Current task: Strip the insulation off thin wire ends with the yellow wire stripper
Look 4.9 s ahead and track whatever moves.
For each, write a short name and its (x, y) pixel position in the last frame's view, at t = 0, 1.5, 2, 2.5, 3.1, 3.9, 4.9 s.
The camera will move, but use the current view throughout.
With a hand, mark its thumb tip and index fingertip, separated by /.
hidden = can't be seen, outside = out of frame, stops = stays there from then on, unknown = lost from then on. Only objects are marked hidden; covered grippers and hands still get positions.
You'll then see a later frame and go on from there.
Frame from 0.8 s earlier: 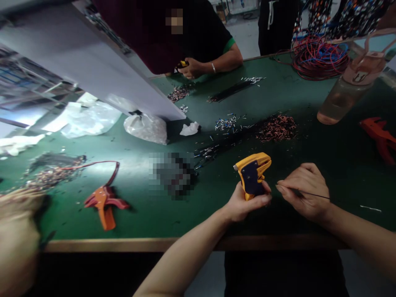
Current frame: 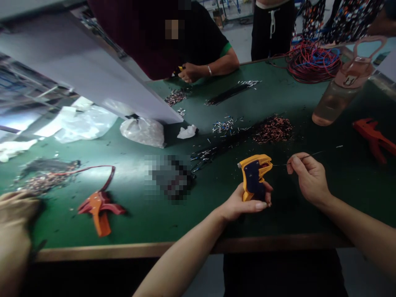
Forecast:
yellow and navy wire stripper: (254, 177) (237, 172) (245, 172) (249, 173) (247, 175) (234, 169) (232, 165)
thin black wire: (308, 156) (307, 154) (299, 170) (313, 190) (308, 203) (300, 171) (284, 192)
left hand: (264, 208)/(270, 190) (258, 195)/(255, 192) (260, 194)/(265, 173) (264, 197)/(267, 181) (268, 195)/(262, 192) (254, 187)/(256, 174) (252, 188)/(260, 167)
right hand: (290, 156)/(288, 165) (289, 153)/(289, 163) (273, 172)/(272, 178) (278, 176)/(277, 181) (272, 185)/(271, 191) (274, 175)/(272, 181) (261, 208)/(261, 210)

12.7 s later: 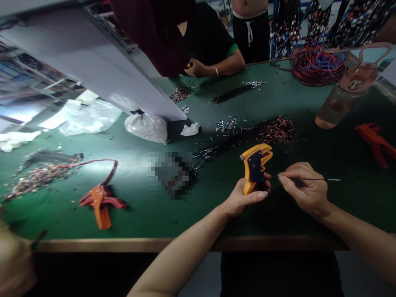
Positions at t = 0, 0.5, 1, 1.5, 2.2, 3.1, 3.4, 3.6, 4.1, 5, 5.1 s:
yellow and navy wire stripper: (255, 168) (254, 170) (250, 165) (260, 173) (262, 178) (257, 171) (260, 173) (258, 173) (259, 175) (263, 178) (263, 178)
thin black wire: (308, 179) (308, 180) (315, 171) (305, 157) (298, 159) (313, 173) (307, 185) (304, 188) (304, 189) (306, 158) (306, 158)
left hand: (266, 196)/(269, 179) (269, 193)/(266, 187) (266, 187)/(261, 187) (265, 205)/(273, 188) (270, 204)/(267, 200) (269, 201)/(271, 182) (271, 203)/(273, 184) (271, 199)/(271, 185) (273, 196)/(265, 197) (269, 209)/(274, 193) (268, 210)/(274, 194)
right hand: (280, 176)/(278, 182) (279, 176)/(278, 183) (286, 170)/(286, 177) (293, 156)/(292, 163) (288, 157)/(288, 164) (284, 169)/(284, 176) (278, 177)/(276, 184) (276, 178)/(275, 185) (275, 180)/(275, 186) (292, 159)/(288, 166) (292, 159)/(288, 166)

